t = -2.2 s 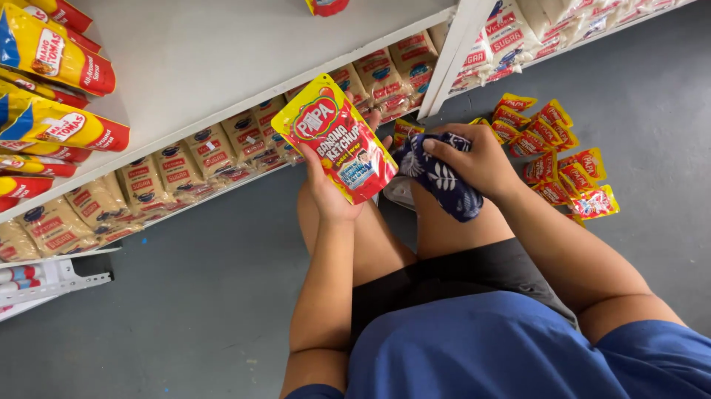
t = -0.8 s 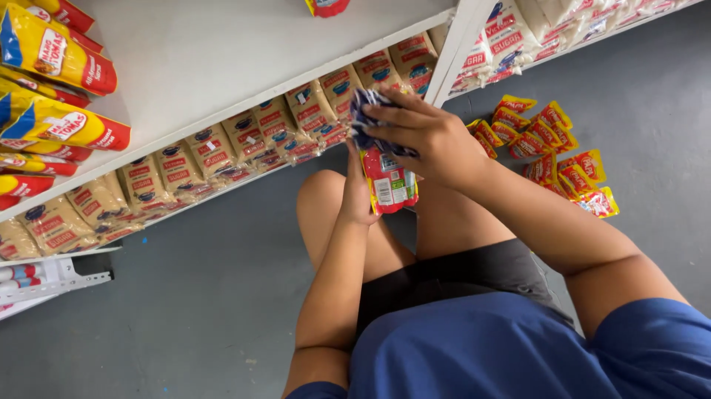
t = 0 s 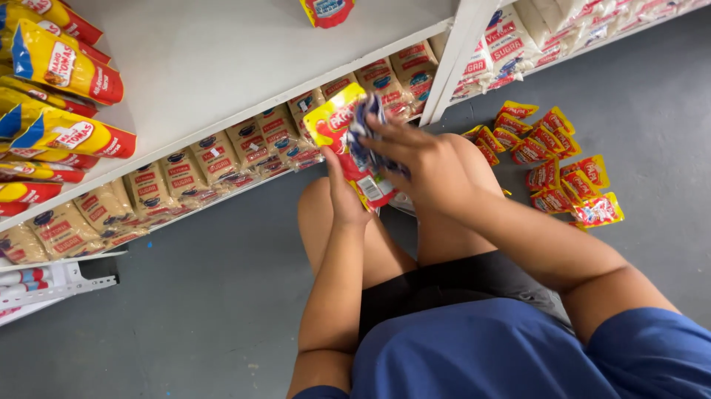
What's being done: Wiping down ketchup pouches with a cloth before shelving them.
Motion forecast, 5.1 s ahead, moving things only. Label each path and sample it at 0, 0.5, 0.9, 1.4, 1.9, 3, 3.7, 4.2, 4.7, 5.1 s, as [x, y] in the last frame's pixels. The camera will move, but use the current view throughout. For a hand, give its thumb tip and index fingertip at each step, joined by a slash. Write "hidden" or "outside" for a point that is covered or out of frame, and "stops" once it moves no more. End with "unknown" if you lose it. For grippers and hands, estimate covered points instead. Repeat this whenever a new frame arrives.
red and yellow banana ketchup pouch: [350, 147] [379, 172] [369, 170] [343, 157] [332, 151] [341, 136] [300, 149] [293, 158] [297, 155] [305, 148]
navy cloth with white leaf print: [372, 139] [371, 117] [366, 119] [364, 144] [413, 206] [370, 174] [399, 190] [376, 212] [375, 206] [384, 208]
left hand: [323, 149]/[354, 120] [348, 164]/[376, 140] [336, 167]/[363, 138] [322, 166]/[344, 136] [287, 158]/[318, 115] [312, 156]/[360, 122] [253, 167]/[287, 112] [254, 187]/[265, 128] [256, 180]/[265, 129] [272, 168]/[298, 121]
right hand: [383, 170]/[363, 138] [384, 151]/[362, 118] [375, 152]/[353, 121] [373, 172]/[352, 145] [395, 180]/[386, 176] [378, 207]/[352, 182] [392, 198]/[379, 174] [367, 203]/[355, 176] [367, 207]/[350, 184] [376, 208]/[360, 192]

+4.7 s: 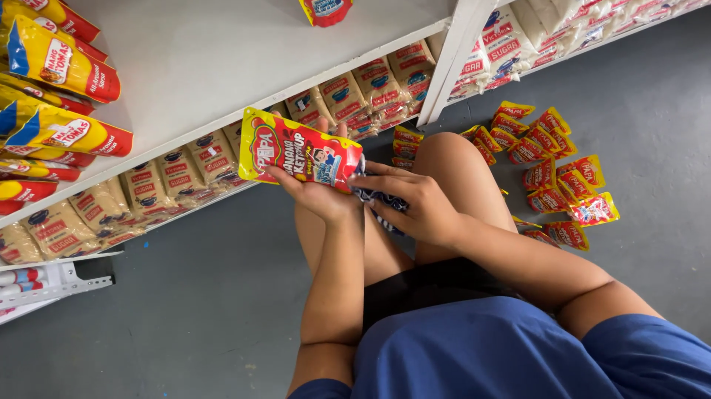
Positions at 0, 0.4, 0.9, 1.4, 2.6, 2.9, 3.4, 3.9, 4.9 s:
red and yellow banana ketchup pouch: [302, 152] [311, 145] [347, 103] [344, 17] outside outside [349, 0] stops
navy cloth with white leaf print: [381, 203] [390, 205] [447, 152] [419, 58] [400, 36] [399, 36] [403, 36] [543, 171] [552, 203]
left hand: [263, 175]/[272, 125] [279, 164]/[305, 117] [371, 128]/[359, 86] [363, 61]/[345, 38] [330, 32]/[327, 22] [330, 33]/[327, 21] [329, 32]/[325, 21] [355, 99]/[366, 86] [541, 148]/[549, 139]
right hand: [373, 204]/[357, 181] [382, 205]/[366, 188] [405, 125]/[403, 104] [381, 15]/[390, 9] [365, 13]/outside [366, 15]/outside [374, 14]/outside [521, 142]/[520, 139] [530, 171]/[529, 178]

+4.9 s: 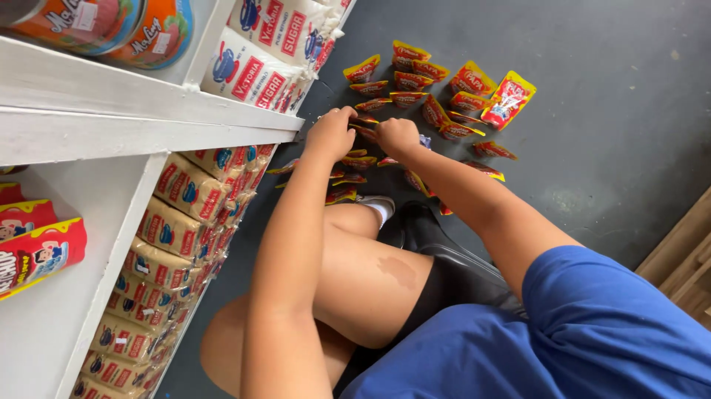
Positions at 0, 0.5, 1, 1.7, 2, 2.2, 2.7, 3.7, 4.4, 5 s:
navy cloth with white leaf print: [421, 143] [421, 154] [196, 296] outside outside outside outside outside [144, 384] [133, 325]
red and yellow banana ketchup pouch: [364, 125] [351, 148] [187, 331] outside outside outside [200, 361] [201, 354] [185, 377] outside
left hand: [354, 132]/[354, 117] [355, 175]/[354, 135] [233, 356]/[189, 311] outside/[100, 398] outside/[111, 387] outside/[98, 397] outside/[161, 342] [154, 394]/[183, 337] outside/[152, 363] outside/[151, 389]
right hand: [378, 133]/[385, 137] [379, 141]/[367, 130] [161, 262]/[159, 251] outside outside outside outside outside [136, 396]/[89, 397] [84, 357]/[109, 317]

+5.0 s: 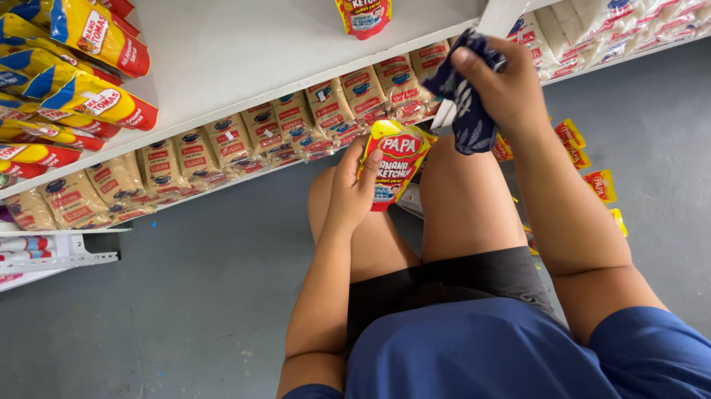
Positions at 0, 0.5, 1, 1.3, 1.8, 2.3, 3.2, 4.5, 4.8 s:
navy cloth with white leaf print: [469, 91] [392, 154] [413, 156] [468, 124] [393, 152] [508, 96] [432, 137] [400, 173] [462, 66]
red and yellow banana ketchup pouch: [393, 164] [386, 181] [389, 179] [369, 171] [375, 175] [373, 175] [381, 147] [342, 112] [365, 121]
left hand: [380, 151]/[387, 140] [388, 168]/[390, 177] [377, 162]/[379, 167] [350, 154]/[353, 152] [380, 160]/[382, 162] [344, 164]/[344, 165] [380, 146]/[380, 135] [359, 117]/[307, 96] [329, 121]/[378, 99]
right hand: [441, 76]/[444, 76] [376, 161]/[392, 143] [398, 167]/[412, 143] [450, 112]/[471, 104] [379, 150]/[396, 138] [538, 50]/[518, 63] [427, 91]/[432, 97] [387, 178]/[394, 158] [437, 74]/[455, 47]

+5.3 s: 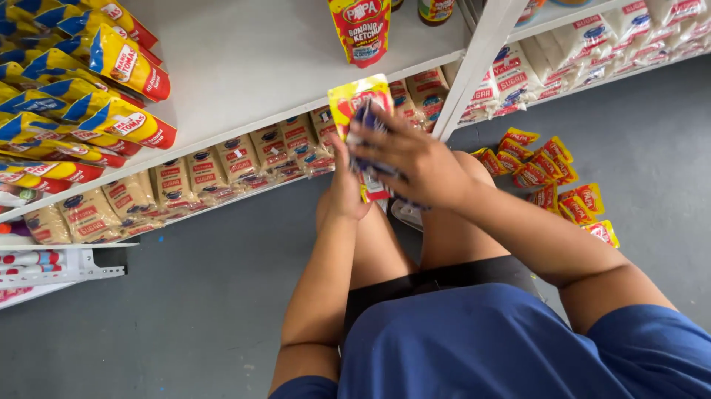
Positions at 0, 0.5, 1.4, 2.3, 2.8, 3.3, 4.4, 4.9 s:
navy cloth with white leaf print: [375, 144] [371, 165] [364, 187] [355, 150] [375, 191] [379, 206] [441, 150] [408, 163]
red and yellow banana ketchup pouch: [361, 135] [332, 121] [297, 132] [350, 142] [372, 156] [365, 151] [385, 172] [348, 164]
left hand: [324, 137]/[377, 118] [299, 134]/[345, 102] [262, 146]/[293, 100] [309, 147]/[359, 127] [328, 151]/[372, 150] [340, 145]/[382, 141] [379, 165]/[396, 154] [387, 170]/[369, 148]
right hand: [382, 174]/[354, 146] [374, 190]/[349, 168] [375, 206]/[340, 174] [370, 192]/[338, 165] [401, 220]/[362, 205] [402, 230]/[365, 219] [461, 128]/[433, 124] [426, 183]/[429, 136]

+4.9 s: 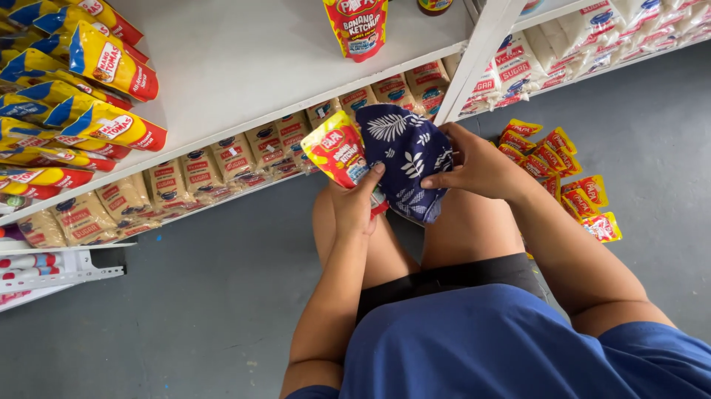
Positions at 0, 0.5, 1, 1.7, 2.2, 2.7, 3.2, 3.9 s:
navy cloth with white leaf print: [405, 161] [394, 144] [409, 158] [377, 142] [420, 114] [392, 162] [421, 197] [381, 175]
red and yellow banana ketchup pouch: [344, 162] [330, 169] [347, 176] [347, 172] [378, 173] [385, 180] [352, 154] [377, 192]
left hand: [384, 168]/[366, 146] [372, 165]/[334, 146] [366, 169]/[347, 161] [394, 175]/[376, 147] [342, 166]/[385, 143] [354, 161]/[392, 146] [320, 149]/[364, 127] [351, 168]/[374, 145]
right hand: [425, 181]/[427, 132] [435, 177]/[423, 141] [443, 167]/[416, 132] [420, 156]/[397, 141] [421, 141]/[435, 115] [407, 209]/[387, 174] [441, 215]/[428, 190] [382, 196]/[375, 162]

